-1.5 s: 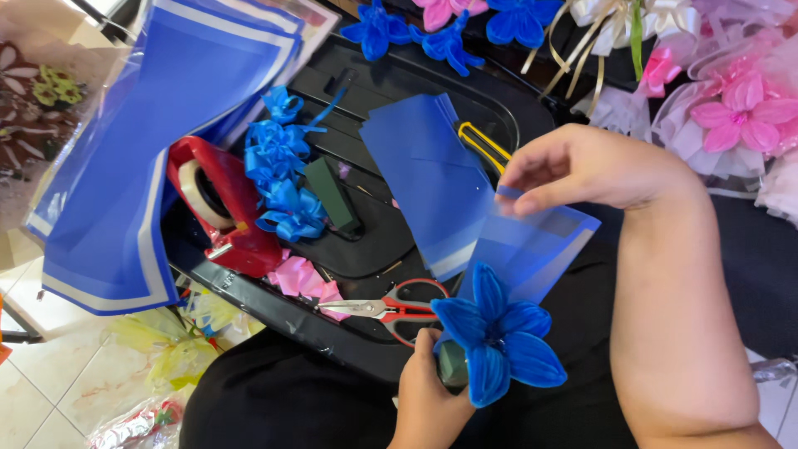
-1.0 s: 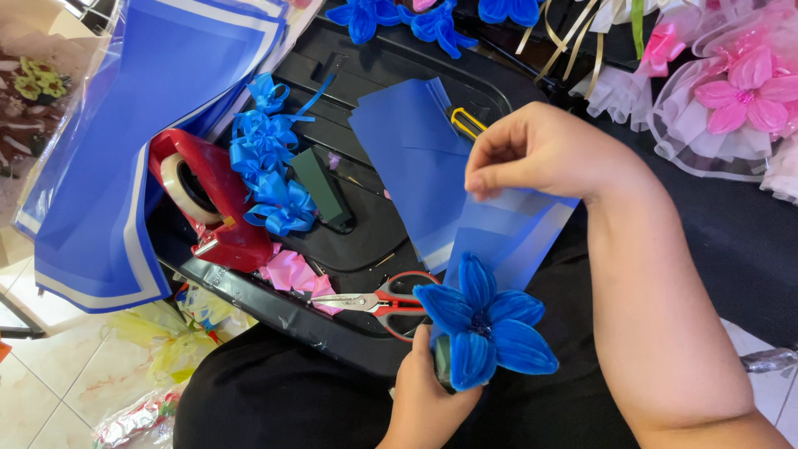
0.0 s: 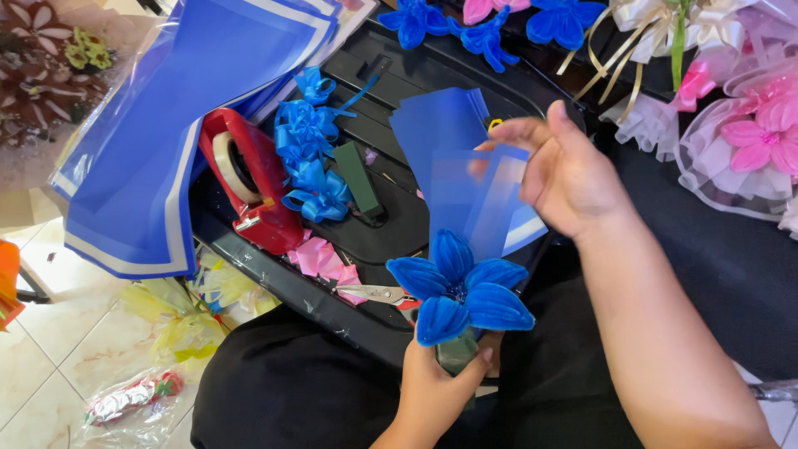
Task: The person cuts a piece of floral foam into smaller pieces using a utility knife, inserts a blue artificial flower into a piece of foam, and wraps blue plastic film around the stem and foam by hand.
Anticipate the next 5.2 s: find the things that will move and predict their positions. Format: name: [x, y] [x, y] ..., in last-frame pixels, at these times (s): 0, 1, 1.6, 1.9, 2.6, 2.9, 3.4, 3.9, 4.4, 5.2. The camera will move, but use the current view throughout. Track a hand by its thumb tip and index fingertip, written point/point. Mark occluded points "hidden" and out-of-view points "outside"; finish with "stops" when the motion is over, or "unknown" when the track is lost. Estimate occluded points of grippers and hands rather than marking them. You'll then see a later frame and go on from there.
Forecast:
blue artificial flower on green foam with film backing: [458, 293] [348, 263] [350, 267] [320, 249] stops
translucent blue plastic film sheet: [439, 131] [439, 131] [444, 175] [435, 167] [428, 165] [423, 169] [433, 173] [428, 172] [428, 175] [435, 206]
left hand: [487, 347]/[470, 329] [410, 295]/[378, 294] [401, 312]/[325, 282] [434, 285]/[404, 244] [481, 253]/[475, 229] [490, 254]/[468, 222] [467, 264]/[464, 231] [458, 263]/[458, 233] [450, 255]/[458, 233] [413, 196]/[417, 192]
right hand: [548, 111]/[491, 142] [525, 219]/[530, 229] [507, 214]/[515, 221] [497, 223]/[501, 225] [503, 223]/[503, 230] [506, 183]/[507, 187] [523, 215]/[520, 214] [503, 242]/[490, 229] [506, 230]/[493, 226] [461, 201]/[460, 180]

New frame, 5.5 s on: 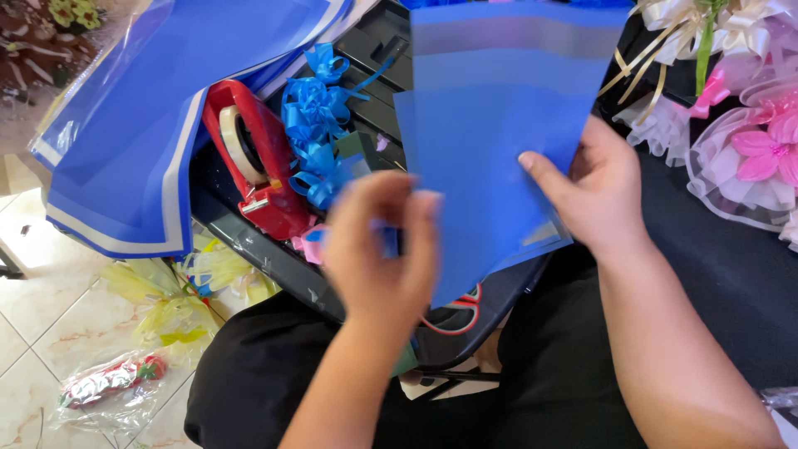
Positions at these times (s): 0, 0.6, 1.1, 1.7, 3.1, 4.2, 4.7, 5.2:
blue artificial flower on green foam with film backing: [389, 243] [389, 243] [389, 243] [389, 243] [389, 243] [439, 352] [451, 353] [463, 351]
translucent blue plastic film sheet: [499, 143] [365, 136] [357, 147] [329, 184] [483, 181] [495, 322] [497, 320] [499, 313]
left hand: [427, 195]/[415, 189] [302, 166]/[308, 153] [266, 146]/[287, 145] [281, 147]/[309, 116] [357, 222]/[354, 219] [465, 398]/[421, 360] [485, 397]/[436, 356] [486, 400]/[443, 356]
right hand: [528, 155]/[540, 121] [478, 194]/[483, 158] [471, 198]/[471, 195] [463, 259]/[404, 231] [482, 224]/[485, 211] [490, 344]/[488, 332] [485, 345]/[481, 334] [484, 350]/[479, 341]

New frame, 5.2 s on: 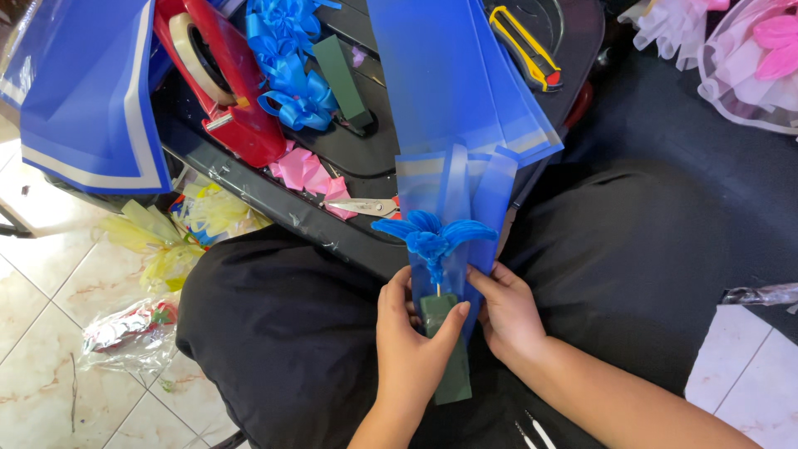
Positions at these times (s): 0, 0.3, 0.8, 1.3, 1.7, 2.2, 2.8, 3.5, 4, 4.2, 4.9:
blue artificial flower on green foam with film backing: [434, 253] [432, 255] [432, 257] [426, 256] [422, 260] [425, 258] [416, 260] [417, 260] [427, 258] stops
left hand: [463, 307]/[423, 270] [461, 307]/[427, 274] [461, 305]/[425, 272] [467, 313]/[404, 276] [461, 317]/[403, 281] [458, 317]/[409, 282] [451, 317]/[409, 288] [452, 314]/[405, 283] [459, 312]/[413, 282] [458, 313]/[412, 285] [471, 314]/[414, 292]
right hand: [469, 268]/[465, 260] [466, 269]/[462, 260] [464, 305]/[458, 304] [463, 309]/[458, 309] [459, 310]/[456, 314] [460, 322]/[457, 323] [453, 330]/[440, 318] [462, 304]/[458, 306] [459, 309]/[454, 309] [462, 311]/[459, 314] [443, 339]/[442, 304]

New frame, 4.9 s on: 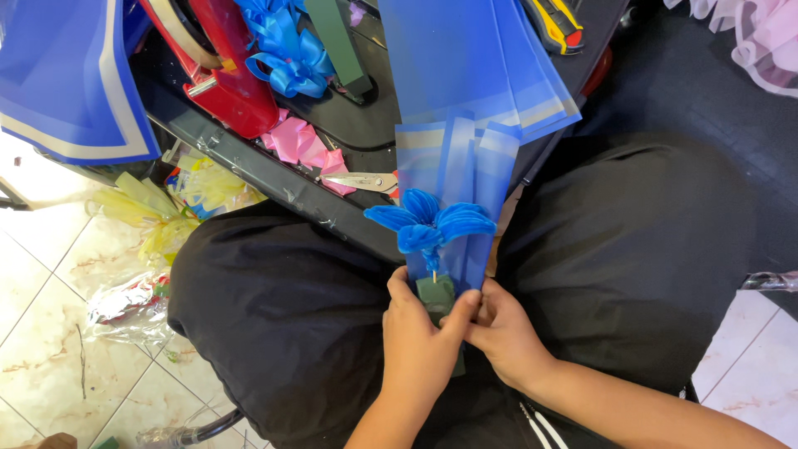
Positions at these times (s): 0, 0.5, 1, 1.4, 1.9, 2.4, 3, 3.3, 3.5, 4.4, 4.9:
blue artificial flower on green foam with film backing: [430, 236] [417, 238] [434, 237] [437, 237] [440, 239] [458, 258] [459, 263] [455, 260] [438, 252] [446, 249] [440, 244]
translucent blue plastic film sheet: [486, 206] [478, 210] [496, 205] [513, 211] [519, 211] [556, 220] [566, 214] [558, 214] [537, 210] [531, 201] [526, 200]
left hand: [474, 295]/[414, 271] [451, 296]/[434, 287] [453, 301]/[429, 297] [458, 308]/[421, 291] [453, 307]/[425, 296] [448, 309]/[418, 284] [454, 312]/[414, 282] [447, 305]/[412, 284] [432, 310]/[402, 282] stops
right hand: [444, 319]/[443, 283] [442, 316]/[445, 285] [464, 296]/[466, 301] [458, 303]/[462, 304] [460, 302]/[452, 287] [614, 206]/[512, 186] [534, 211]/[550, 173] [533, 210]/[542, 172] [594, 200]/[548, 173] [581, 146]/[587, 94] [520, 119]/[535, 114]

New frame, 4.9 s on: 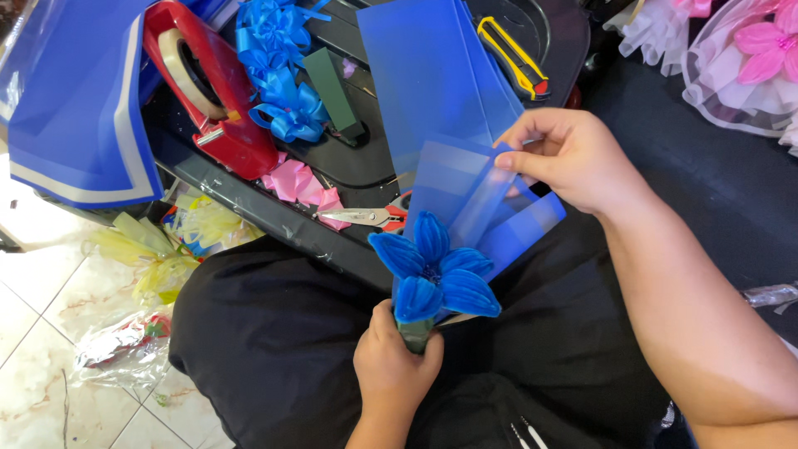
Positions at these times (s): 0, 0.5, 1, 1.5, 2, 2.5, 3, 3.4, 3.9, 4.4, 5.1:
blue artificial flower on green foam with film backing: [431, 274] [409, 264] [407, 259] [408, 263] [413, 265] [396, 261] [407, 259] [408, 260] [408, 259] [427, 262] [426, 264]
translucent blue plastic film sheet: [509, 231] [489, 219] [479, 210] [488, 210] [503, 216] [476, 201] [484, 210] [484, 209] [485, 210] [507, 223] [514, 221]
left hand: [429, 335]/[399, 310] [421, 328]/[392, 309] [420, 322]/[388, 305] [419, 323]/[388, 304] [421, 326]/[392, 296] [414, 318]/[380, 292] [417, 320]/[383, 304] [419, 320]/[382, 302] [415, 323]/[385, 302] [423, 324]/[387, 297] [419, 322]/[382, 293]
right hand: [497, 160]/[510, 156] [512, 173]/[492, 163] [507, 188]/[515, 194] [530, 160]/[548, 192] [563, 136]/[465, 172] [509, 201]/[507, 156] [524, 197]/[531, 202] [525, 195]/[531, 201] [528, 190]/[538, 194] [577, 154]/[479, 166] [511, 161]/[513, 145]

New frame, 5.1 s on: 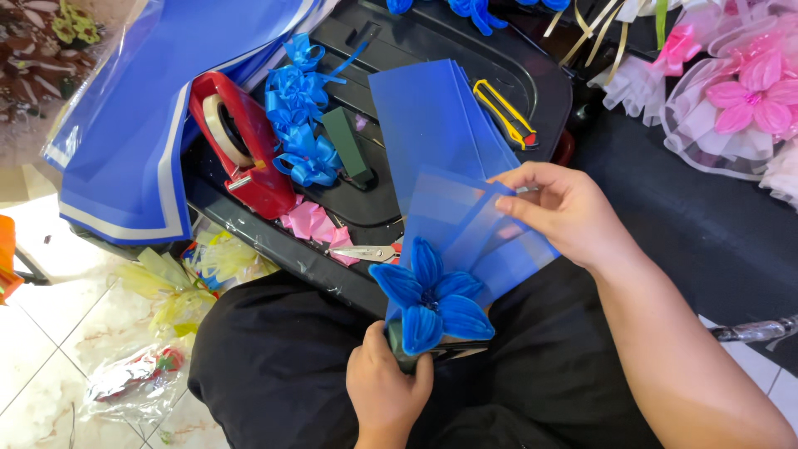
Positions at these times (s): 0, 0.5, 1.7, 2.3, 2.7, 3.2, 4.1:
blue artificial flower on green foam with film backing: [428, 299] [430, 298] [373, 125] [302, 109] [291, 113] [306, 111] [298, 120]
translucent blue plastic film sheet: [509, 259] [507, 256] [433, 101] [369, 36] [376, 51] [417, 53] [433, 57]
strip of clear adhesive tape: hidden hidden hidden [239, 197] [303, 186] [315, 173] [310, 169]
left hand: [421, 355]/[386, 327] [423, 355]/[388, 326] [301, 216]/[283, 201] [341, 181]/[318, 179] [345, 187]/[326, 168] [346, 195]/[326, 168] [327, 217]/[305, 190]
right hand: [499, 207]/[501, 193] [497, 194]/[508, 176] [276, 205]/[270, 190] [288, 239]/[288, 241] [376, 208]/[376, 216] [378, 182]/[381, 180] [319, 142]/[329, 157]

